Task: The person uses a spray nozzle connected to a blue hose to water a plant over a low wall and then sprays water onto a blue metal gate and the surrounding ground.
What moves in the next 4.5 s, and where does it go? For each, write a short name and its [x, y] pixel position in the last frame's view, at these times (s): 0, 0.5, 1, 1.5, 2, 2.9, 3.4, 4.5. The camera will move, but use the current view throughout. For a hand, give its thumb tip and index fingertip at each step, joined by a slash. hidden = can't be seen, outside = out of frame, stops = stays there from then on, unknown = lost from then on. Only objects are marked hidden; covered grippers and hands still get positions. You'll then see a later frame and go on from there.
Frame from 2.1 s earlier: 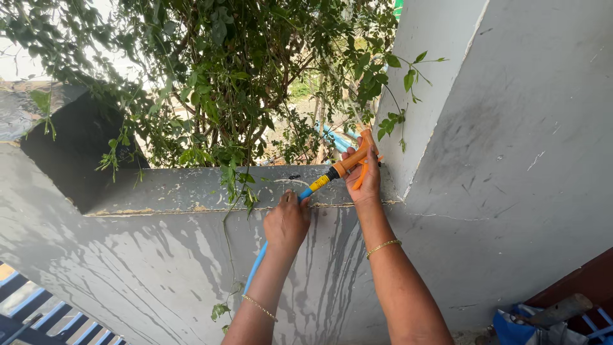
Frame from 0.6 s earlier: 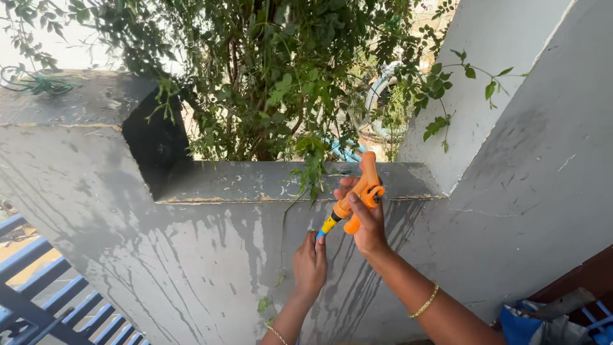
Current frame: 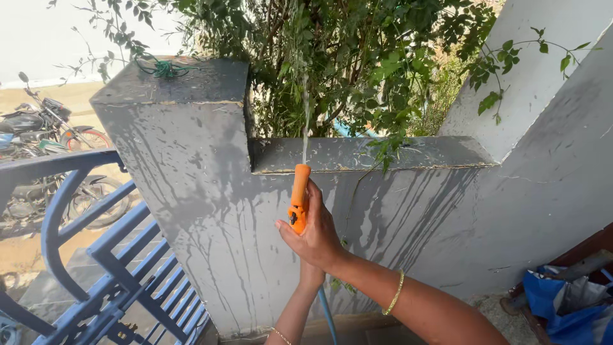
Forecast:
orange spray nozzle: [299, 201] [308, 202] [321, 197] [320, 202] [352, 212] [437, 253] [481, 257] [495, 240]
blue hose: [326, 309] [318, 307] [314, 311] [319, 321] [331, 344] [375, 305] [416, 309] [399, 272]
left hand: [327, 238]/[314, 216] [328, 229]/[325, 210] [323, 231]/[328, 222] [320, 248]/[325, 244] [336, 263]/[339, 272] [386, 303]/[373, 312] [422, 313]/[414, 317] [408, 272]/[398, 269]
right hand: [279, 223]/[306, 177] [284, 225]/[316, 178] [294, 219]/[319, 177] [299, 227]/[318, 182] [335, 221]/[346, 187] [426, 269]/[424, 224] [485, 262]/[469, 229] [495, 246]/[482, 210]

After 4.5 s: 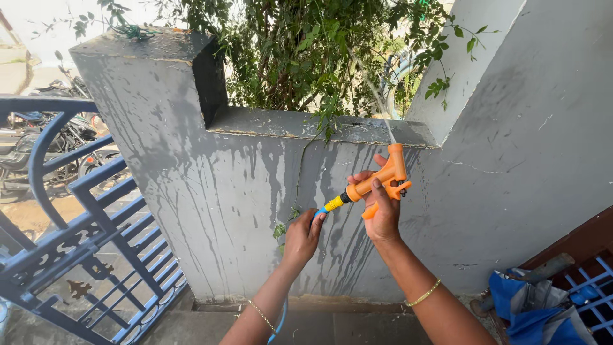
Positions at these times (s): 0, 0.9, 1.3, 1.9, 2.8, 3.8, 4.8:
orange spray nozzle: [381, 179] [266, 116] [256, 112] [274, 119] [312, 168] [314, 205] [453, 196]
blue hose: [318, 215] [257, 210] [250, 210] [260, 208] [285, 242] [271, 278] [380, 266]
left hand: [323, 213]/[320, 214] [257, 227]/[254, 219] [248, 226]/[247, 218] [256, 224]/[256, 220] [280, 250]/[282, 261] [266, 292]/[265, 306] [380, 278]/[371, 290]
right hand: [375, 180]/[378, 157] [242, 122]/[268, 90] [233, 120]/[259, 87] [252, 118]/[275, 96] [301, 167]/[312, 152] [308, 202]/[310, 184] [458, 191]/[446, 177]

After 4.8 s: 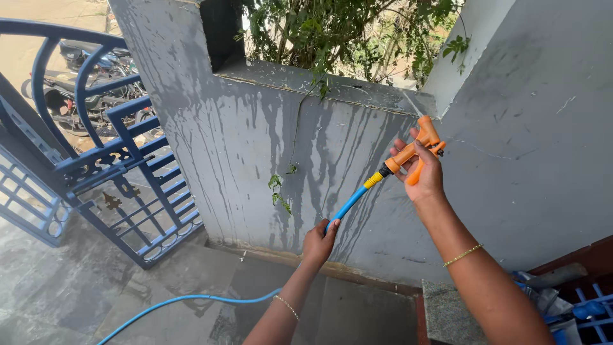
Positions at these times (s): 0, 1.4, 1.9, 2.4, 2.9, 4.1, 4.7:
orange spray nozzle: [416, 149] [415, 73] [406, 69] [390, 62] [386, 62] [381, 74] [377, 74]
blue hose: [341, 213] [351, 132] [334, 102] [323, 94] [323, 95] [326, 92] [324, 98]
left hand: [337, 221]/[329, 233] [351, 136]/[344, 152] [336, 104]/[325, 119] [325, 95]/[315, 110] [323, 98]/[316, 107] [324, 93]/[316, 108] [323, 100]/[316, 117]
right hand: [418, 142]/[414, 131] [426, 63]/[415, 59] [419, 63]/[411, 57] [405, 56]/[394, 53] [402, 55]/[389, 51] [397, 67]/[385, 66] [391, 64]/[380, 64]

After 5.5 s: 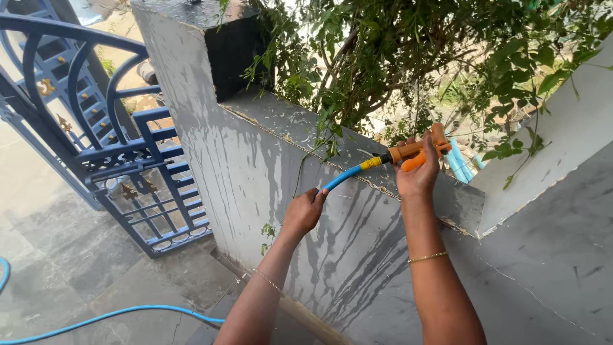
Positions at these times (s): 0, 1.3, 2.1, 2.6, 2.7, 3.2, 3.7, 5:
orange spray nozzle: [418, 149] [210, 127] [61, 72] outside [10, 59] [96, 58] [158, 60] [199, 58]
blue hose: [332, 185] [177, 195] [60, 152] outside outside [41, 91] [105, 84] [195, 85]
left hand: [324, 190]/[318, 206] [166, 204]/[174, 217] [49, 160]/[67, 174] outside outside [31, 95]/[37, 106] [98, 90]/[103, 97] [196, 85]/[198, 94]
right hand: [430, 141]/[427, 132] [185, 123]/[218, 104] [31, 73]/[69, 51] outside outside/[18, 45] [87, 50]/[105, 50] [156, 51]/[163, 53] [198, 48]/[199, 53]

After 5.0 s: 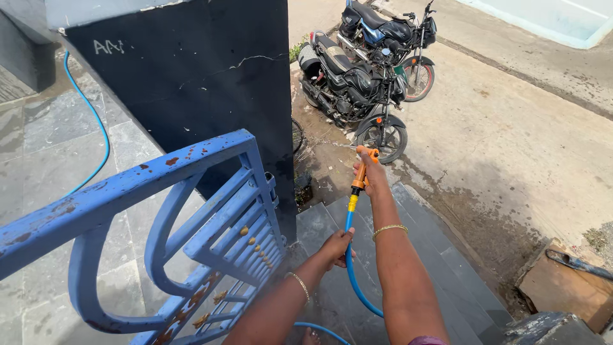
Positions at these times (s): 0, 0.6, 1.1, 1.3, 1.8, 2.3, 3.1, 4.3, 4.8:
orange spray nozzle: [362, 168] [357, 167] [353, 161] [353, 158] [348, 154] [344, 153] [329, 169] [336, 180] [342, 184]
blue hose: [349, 226] [354, 261] [351, 255] [344, 252] [331, 250] [328, 252] [335, 252] [338, 274] [334, 281]
left hand: [351, 231]/[350, 243] [349, 222]/[354, 240] [344, 216]/[348, 229] [338, 212]/[342, 226] [325, 208]/[329, 221] [322, 208]/[326, 222] [326, 204]/[329, 216] [328, 217]/[336, 232] [332, 219]/[336, 236]
right hand: [365, 152]/[363, 154] [367, 148]/[354, 152] [365, 146]/[351, 149] [369, 149]/[351, 149] [367, 149]/[348, 145] [362, 150]/[344, 146] [336, 160]/[327, 161] [327, 175]/[330, 168] [336, 180]/[337, 175]

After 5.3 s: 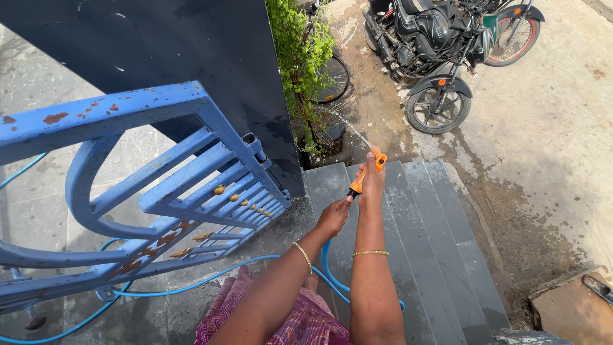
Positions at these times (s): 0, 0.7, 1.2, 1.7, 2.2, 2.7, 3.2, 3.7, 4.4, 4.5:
orange spray nozzle: [372, 167] [377, 184] [382, 189] [383, 192] [383, 195] [386, 197] [387, 196] stops
blue hose: [325, 257] [328, 270] [328, 275] [328, 278] [326, 281] [327, 284] [332, 289] stops
left hand: [350, 196]/[345, 217] [358, 210]/[353, 229] [362, 214]/[356, 232] [363, 217]/[355, 236] stops
right hand: [371, 154]/[370, 155] [380, 173]/[379, 175] [387, 176]/[384, 180] [388, 179]/[385, 182] [388, 180]/[385, 185] [392, 182]/[388, 188] [393, 182]/[390, 186] stops

